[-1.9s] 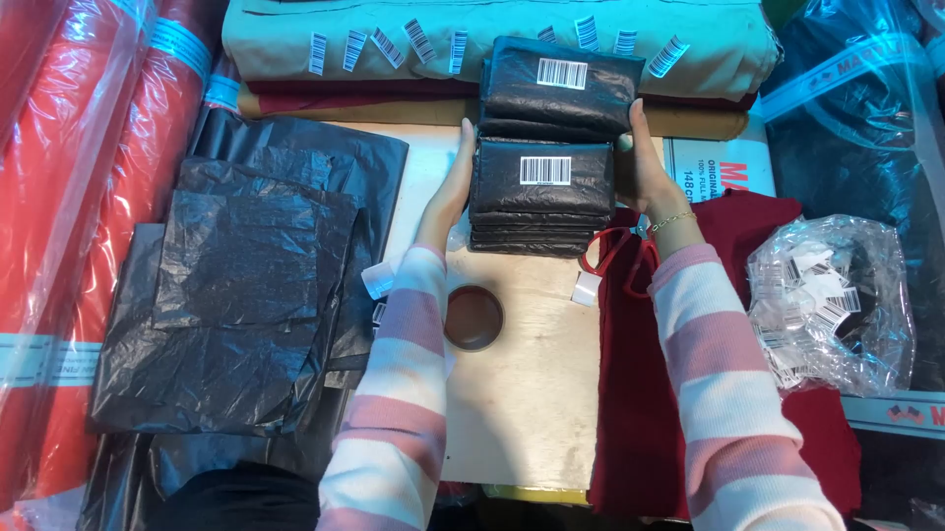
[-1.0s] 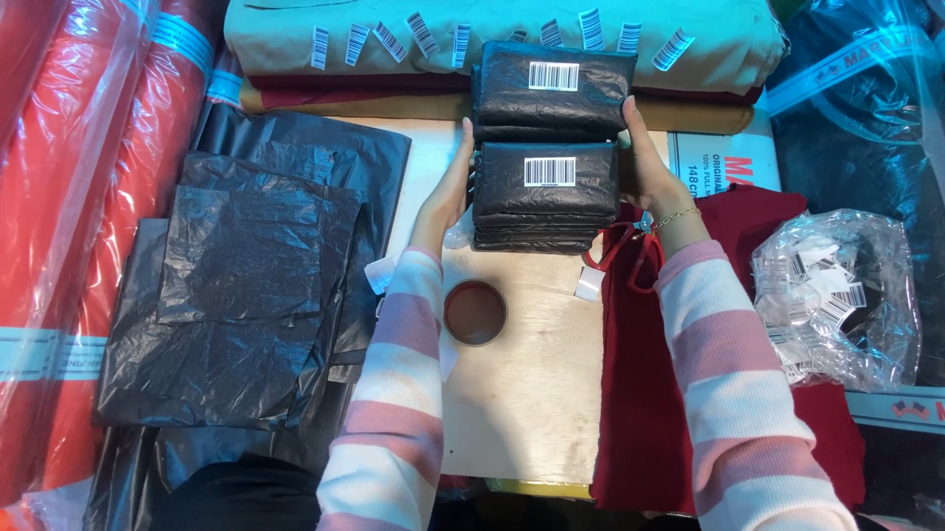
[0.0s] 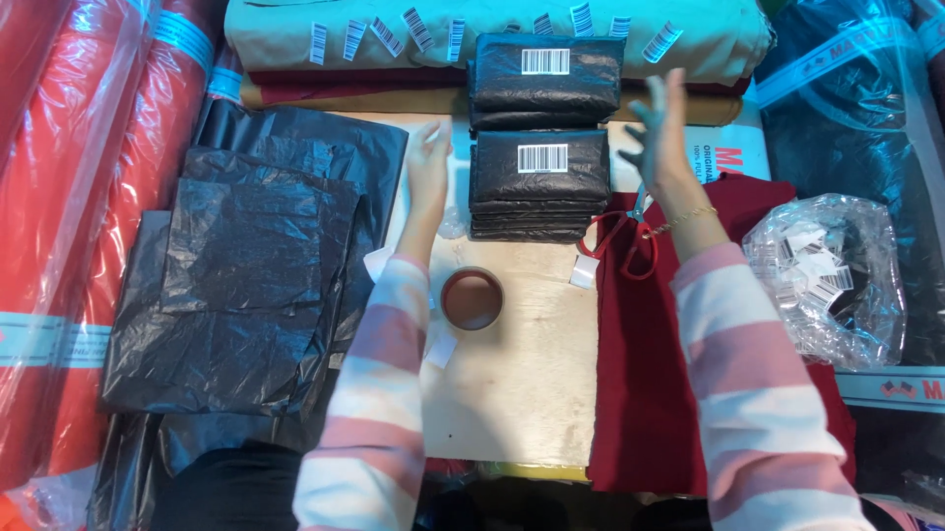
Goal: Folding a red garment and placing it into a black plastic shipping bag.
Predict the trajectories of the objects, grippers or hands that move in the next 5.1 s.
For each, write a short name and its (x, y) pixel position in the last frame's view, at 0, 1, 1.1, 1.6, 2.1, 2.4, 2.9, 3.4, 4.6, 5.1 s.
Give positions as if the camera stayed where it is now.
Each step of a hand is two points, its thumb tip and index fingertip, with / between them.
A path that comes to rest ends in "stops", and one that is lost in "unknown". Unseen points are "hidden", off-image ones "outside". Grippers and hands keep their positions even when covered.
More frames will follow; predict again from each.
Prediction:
roll of clear tape: (471, 298) (470, 299) (471, 297) (470, 289) (460, 280) stops
red-handled scissors: (626, 230) (626, 230) (626, 230) (626, 230) (626, 230) (626, 230) (648, 252) (524, 376) (552, 315) (507, 270)
left hand: (444, 127)/(439, 122) (457, 314)/(436, 303) (464, 324)/(446, 313) (468, 317)/(467, 315) (484, 338)/(483, 328) (501, 356)/(506, 349) (498, 361)/(504, 353) (509, 408)/(543, 362) (505, 349)/(463, 301) (502, 344)/(464, 296)
right hand: (679, 80)/(650, 75) (575, 384)/(563, 376) (566, 387)/(556, 377) (569, 385)/(557, 377) (613, 357)/(618, 347) (618, 318)/(628, 301) (656, 291)/(661, 294) (541, 436)/(545, 422) (568, 351)/(577, 335) (522, 296)/(528, 265)

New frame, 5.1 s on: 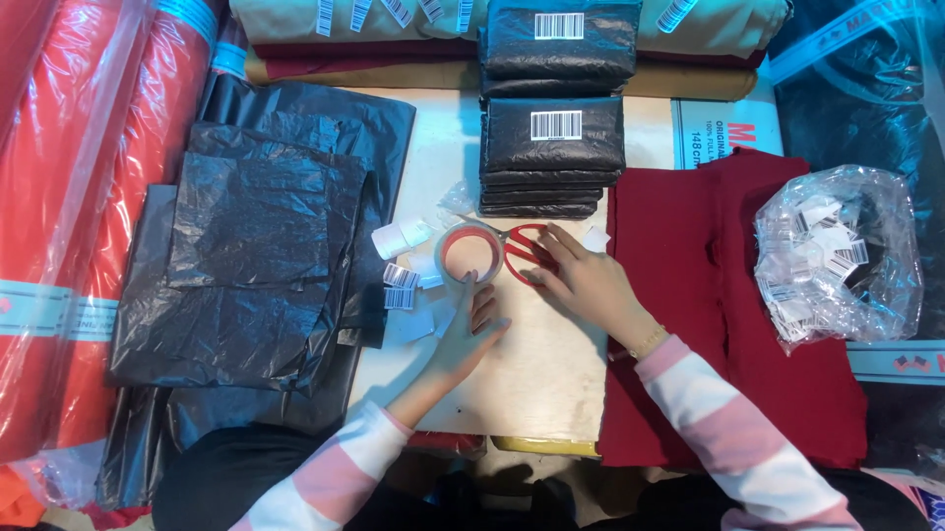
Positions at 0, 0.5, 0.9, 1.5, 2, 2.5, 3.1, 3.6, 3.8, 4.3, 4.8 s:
dark red garment: (670, 302) (664, 307) (665, 308) (670, 306) (668, 304) (669, 305) (651, 331) (599, 308) (592, 308) (587, 339) (603, 398)
left hand: (511, 320)/(472, 274) (511, 326)/(492, 282) (523, 326)/(510, 284) (529, 337)/(524, 297) (523, 343)/(518, 307) (525, 347)/(524, 314) (565, 384)/(561, 325) (522, 332)/(538, 329) (528, 323)/(554, 331) (550, 419)/(551, 412) (544, 401)/(565, 358)
right hand: (532, 270)/(538, 240) (618, 333)/(639, 341) (651, 320)/(662, 331) (623, 323)/(645, 311) (634, 311)/(652, 307) (616, 325)/(640, 312) (675, 308)/(674, 321) (619, 324)/(600, 304) (593, 357)/(570, 330) (560, 405)/(561, 362) (628, 411)/(657, 426)

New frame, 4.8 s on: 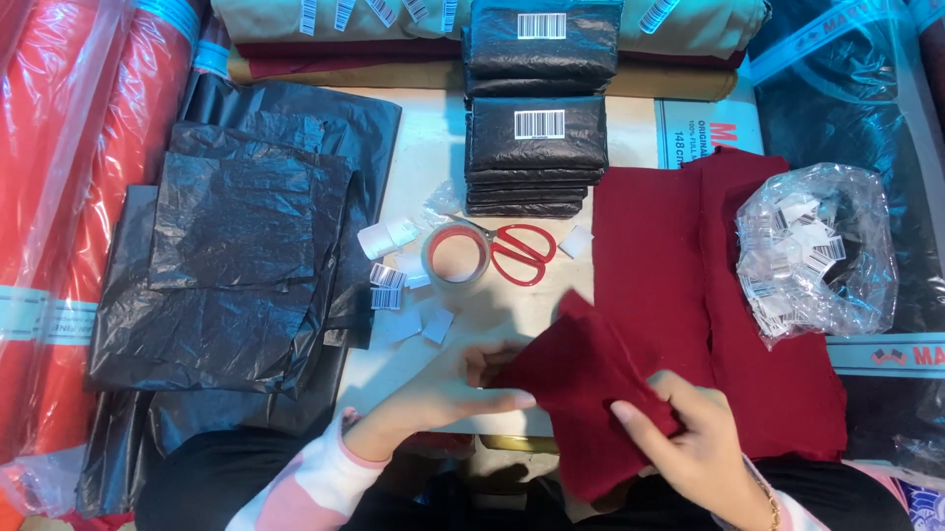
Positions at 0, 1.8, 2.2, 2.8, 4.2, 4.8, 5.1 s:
dark red garment: (588, 392) (568, 415) (579, 375) (544, 359) (549, 366) stops
left hand: (531, 397)/(551, 355) (556, 341)/(525, 268) (552, 281)/(571, 220) (530, 258)/(526, 208) (562, 331)/(600, 328) (581, 344)/(592, 338) (566, 351)/(605, 335)

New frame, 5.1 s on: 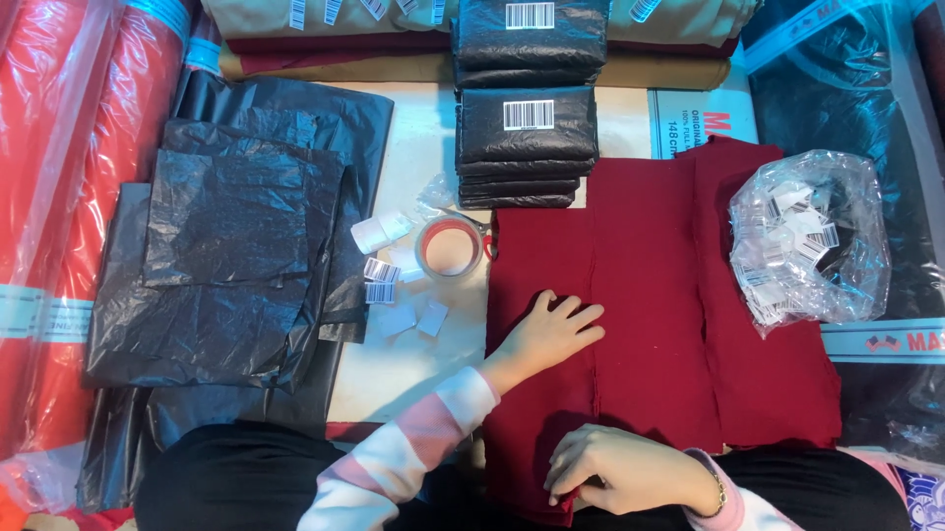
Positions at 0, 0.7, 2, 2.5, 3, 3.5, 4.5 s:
dark red garment: (540, 366) (541, 362) (558, 367) (556, 362) (553, 361) (553, 324) (553, 327)
left hand: (558, 344)/(597, 327) (562, 327)/(594, 320) (589, 335)/(618, 334) (576, 286)/(559, 236) (584, 347)/(607, 324) (501, 333)/(522, 363) (551, 406)/(557, 378)
right hand: (574, 490)/(553, 507) (577, 484)/(557, 497) (581, 498)/(560, 510) (585, 508)/(570, 520) (576, 488)/(568, 497) (609, 377)/(606, 370) (581, 393)/(574, 384)

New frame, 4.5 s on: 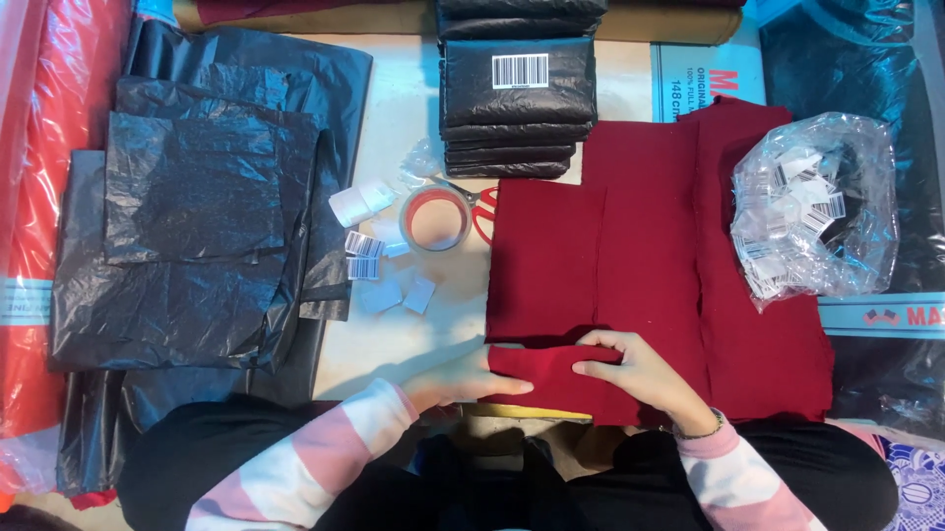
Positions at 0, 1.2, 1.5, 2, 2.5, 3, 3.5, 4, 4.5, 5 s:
left hand: (542, 385)/(548, 355) (520, 367)/(529, 356) (523, 365)/(529, 355) (521, 361)/(531, 354) (512, 362)/(518, 347) (513, 359)/(522, 345) (509, 355)/(520, 332) (503, 355)/(515, 341) (503, 368)/(510, 354) (516, 378)/(509, 384)
right hand: (573, 369)/(566, 360) (571, 382)/(569, 393) (570, 383)/(570, 394) (569, 380)/(569, 393) (567, 381)/(566, 392) (564, 379)/(556, 383) (578, 374)/(570, 375) (579, 376)/(578, 382) (575, 390)/(581, 399) (577, 385)/(602, 399)

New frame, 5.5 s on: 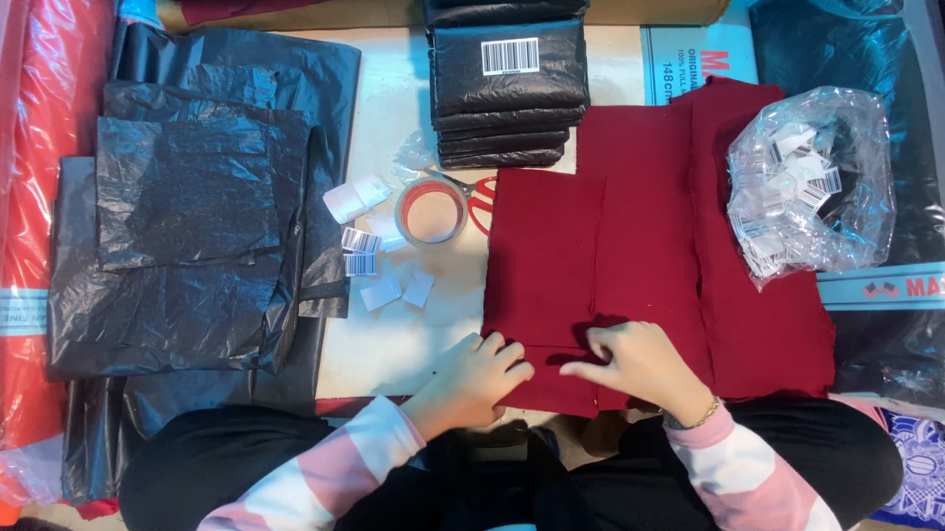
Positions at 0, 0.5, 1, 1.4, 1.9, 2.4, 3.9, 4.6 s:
left hand: (504, 409)/(525, 371) (509, 379)/(510, 368) (507, 358)/(510, 331) (506, 344)/(506, 312) (505, 349)/(504, 306) (516, 350)/(530, 352) (503, 329)/(494, 302) (506, 312)/(494, 300)
right hand: (563, 373)/(613, 361) (575, 393)/(562, 368) (592, 363)/(563, 346) (586, 348)/(576, 341) (578, 356)/(590, 363) (552, 379)/(565, 362) (581, 329)/(581, 308) (560, 322)/(564, 318)

